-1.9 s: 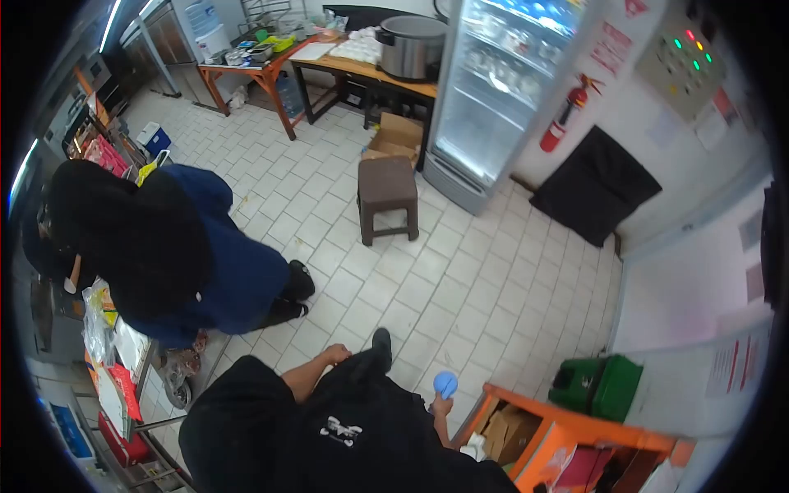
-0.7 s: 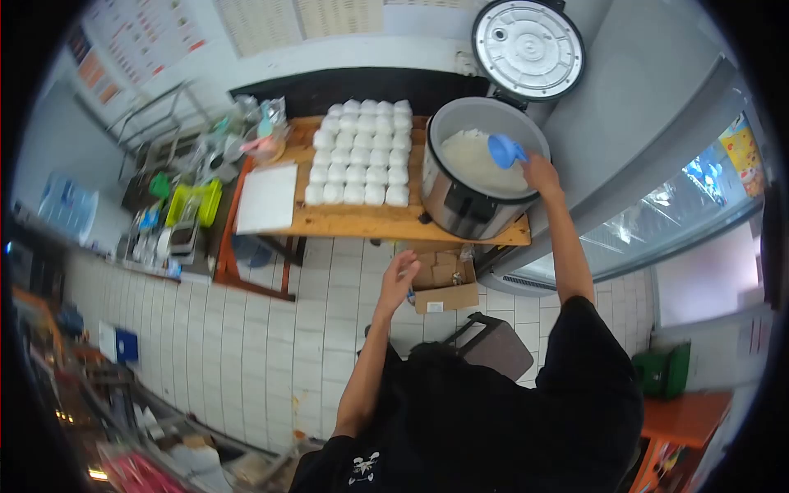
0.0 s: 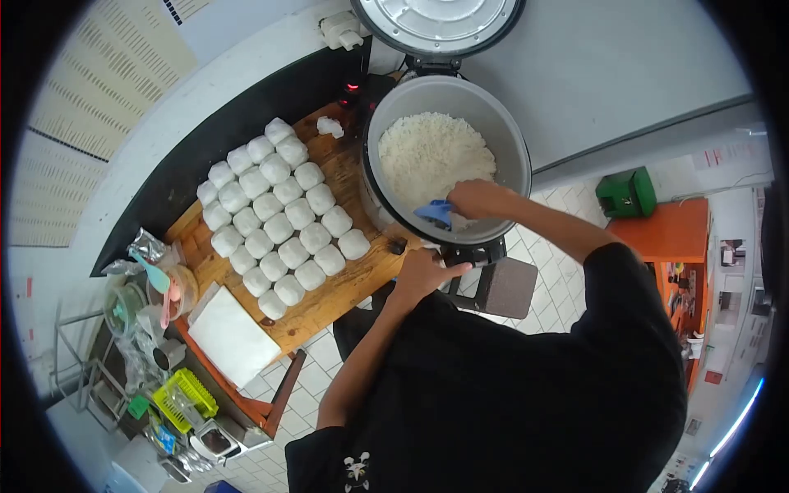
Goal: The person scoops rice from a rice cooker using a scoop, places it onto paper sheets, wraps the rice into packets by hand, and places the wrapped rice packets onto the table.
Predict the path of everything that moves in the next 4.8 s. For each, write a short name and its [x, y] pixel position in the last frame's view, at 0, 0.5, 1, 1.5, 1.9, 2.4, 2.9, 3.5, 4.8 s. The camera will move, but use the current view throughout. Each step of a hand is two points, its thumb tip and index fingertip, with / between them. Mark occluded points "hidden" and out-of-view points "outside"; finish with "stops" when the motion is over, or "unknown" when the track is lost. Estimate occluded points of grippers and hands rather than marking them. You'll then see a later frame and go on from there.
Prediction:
blue plastic rice scoop: [436, 213] [432, 158] [407, 182] [403, 183] [398, 181] [440, 140] [239, 302] [224, 344] [407, 164]
left hand: [465, 269]/[440, 265] [466, 271]/[437, 276] [468, 271]/[440, 271] [467, 271]/[441, 274] [466, 274]/[440, 276] [356, 283]/[353, 285] [243, 356]/[209, 351] [242, 365]/[206, 355] [288, 381]/[287, 380]
right hand: [458, 210]/[458, 207] [453, 172]/[453, 159] [437, 195]/[437, 190] [427, 196]/[432, 197] [423, 198]/[427, 199] [453, 165]/[446, 169] [251, 313]/[252, 317] [244, 342]/[226, 343] [435, 172]/[437, 165]

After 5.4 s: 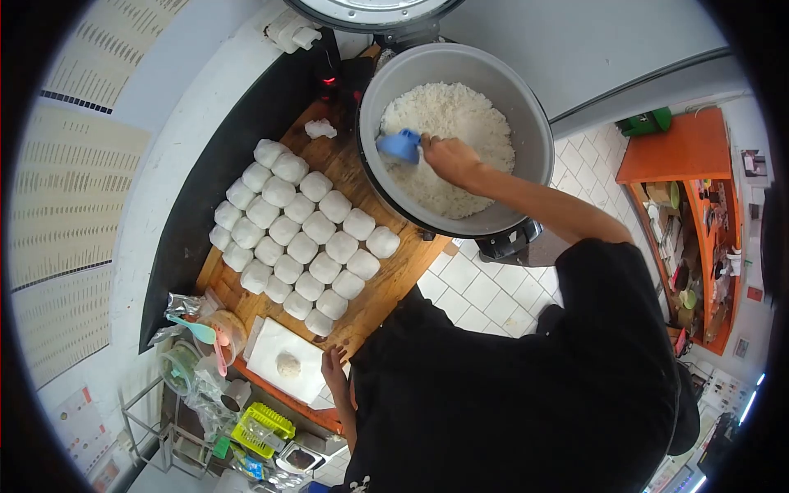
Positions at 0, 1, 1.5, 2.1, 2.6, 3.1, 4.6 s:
blue plastic rice scoop: [401, 145] [404, 175] [420, 162] hidden hidden hidden hidden
white paper rice wrapper: [290, 361] [290, 361] [290, 361] [290, 361] [281, 372] [294, 333] [269, 376]
left hand: [332, 350]/[336, 346] [330, 359]/[332, 355] [332, 357]/[333, 356] [336, 404]/[338, 401] [279, 406]/[276, 399] [275, 324]/[275, 324] [274, 384]/[272, 380]
right hand: [438, 153]/[436, 149] [431, 190]/[433, 187] [443, 140]/[443, 130] [269, 342]/[261, 336] [275, 347]/[273, 346] [274, 354]/[273, 348] [259, 430]/[250, 423]

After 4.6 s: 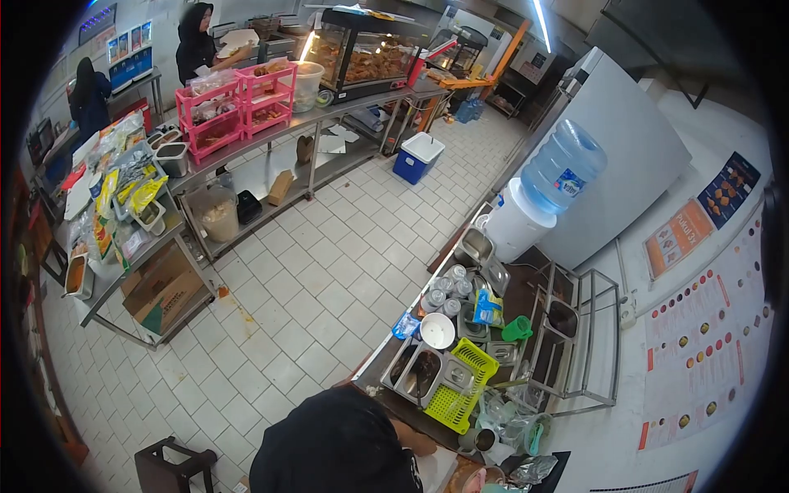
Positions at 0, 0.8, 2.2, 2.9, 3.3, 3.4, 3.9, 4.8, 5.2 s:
white paper rice wrapper: [434, 468] [412, 470] [400, 467] [404, 468] [399, 468] [399, 468] [404, 470] [399, 472] outside
left hand: [430, 458]/[432, 454] [394, 447]/[398, 441] [414, 461]/[416, 465] [418, 468]/[420, 466] [416, 457]/[418, 458] [410, 457]/[415, 458] [408, 459]/[410, 459] [401, 464]/[404, 467] outside
right hand: [461, 452]/[468, 451] [430, 473]/[431, 474] [402, 481]/[413, 475] [402, 471]/[401, 479] [393, 482]/[391, 485] [398, 481]/[399, 485] [393, 477]/[396, 478] [396, 482]/[405, 484] outside

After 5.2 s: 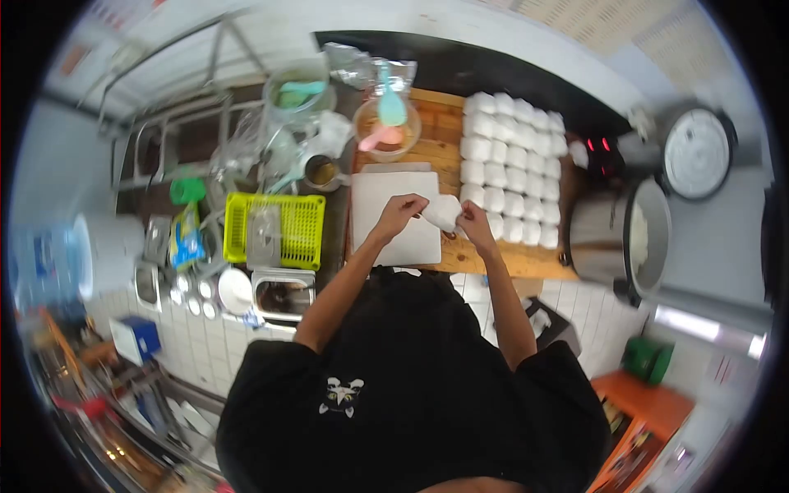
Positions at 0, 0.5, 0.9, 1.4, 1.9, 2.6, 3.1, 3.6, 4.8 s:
white paper rice wrapper: [441, 212] [489, 200] [508, 184] [504, 149] [503, 149] [528, 161] [497, 224] [418, 223] [398, 219]
left hand: [429, 207]/[421, 210] [512, 211]/[501, 189] [503, 172]/[501, 177] [476, 192]/[467, 198] [511, 153]/[502, 135] [543, 163]/[529, 149] [499, 229]/[487, 218] [418, 238]/[405, 231] [388, 232]/[383, 213]
right hand: [456, 219]/[456, 214] [520, 192]/[504, 184] [522, 194]/[521, 180] [513, 145]/[528, 140] [648, 213]/[643, 212] [647, 209]/[644, 209] [506, 214]/[492, 209] [415, 213]/[415, 207] [414, 229]/[415, 221]

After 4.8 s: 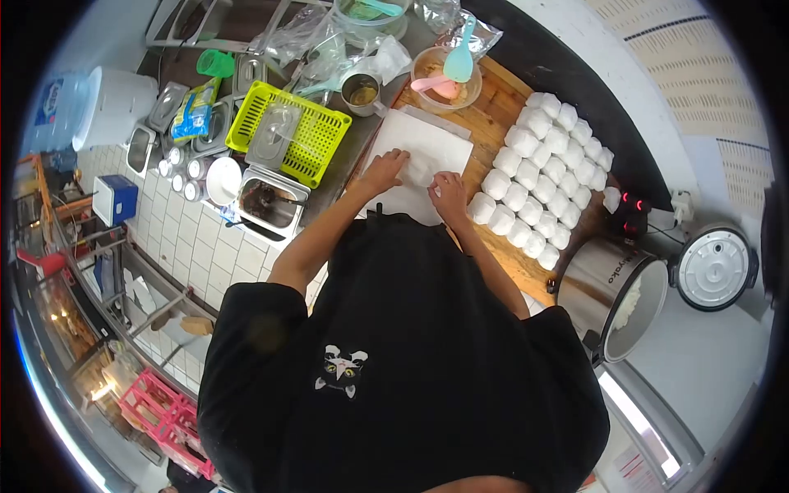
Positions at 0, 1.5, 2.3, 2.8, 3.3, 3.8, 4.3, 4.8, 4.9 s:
blue plastic rice scoop: hidden hidden hidden [608, 293] [633, 289] [631, 299] [632, 297] [649, 306] [645, 303]
left hand: [401, 179]/[405, 159] [395, 156]/[391, 154] [408, 170]/[414, 158] [400, 182]/[405, 145] [382, 228]/[370, 203] [385, 225]/[374, 205] [381, 231]/[373, 211] [411, 211]/[406, 195] [404, 210]/[399, 195]
right hand: [428, 188]/[433, 181] [447, 156]/[452, 154] [562, 213]/[570, 202] [594, 303]/[596, 302] [623, 300]/[627, 299] [622, 309]/[620, 310] [619, 306]/[618, 304] [632, 315]/[630, 314] [628, 312]/[627, 313]

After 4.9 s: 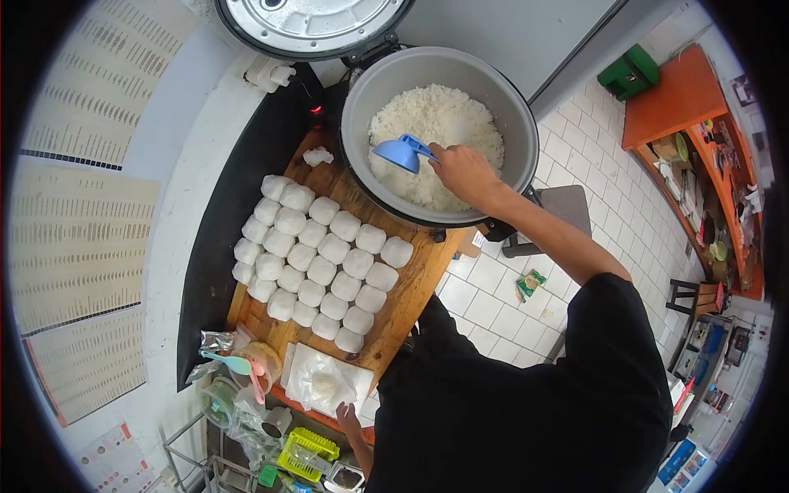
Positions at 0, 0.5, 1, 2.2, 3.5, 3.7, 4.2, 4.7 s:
blue plastic rice scoop: [401, 153] [397, 166] [401, 168] [318, 397] [441, 132] [445, 124] [435, 192] [437, 159]
left hand: [351, 405]/[342, 402] [365, 415]/[358, 412] [366, 400]/[361, 396] [340, 403]/[316, 406] [351, 401]/[314, 398] stops
right hand: [434, 164]/[440, 157] [423, 169]/[432, 167] [440, 173]/[443, 173] [343, 395]/[321, 395] [472, 149]/[477, 140] [472, 127]/[478, 123] [456, 188]/[463, 183] [463, 160]/[470, 155]

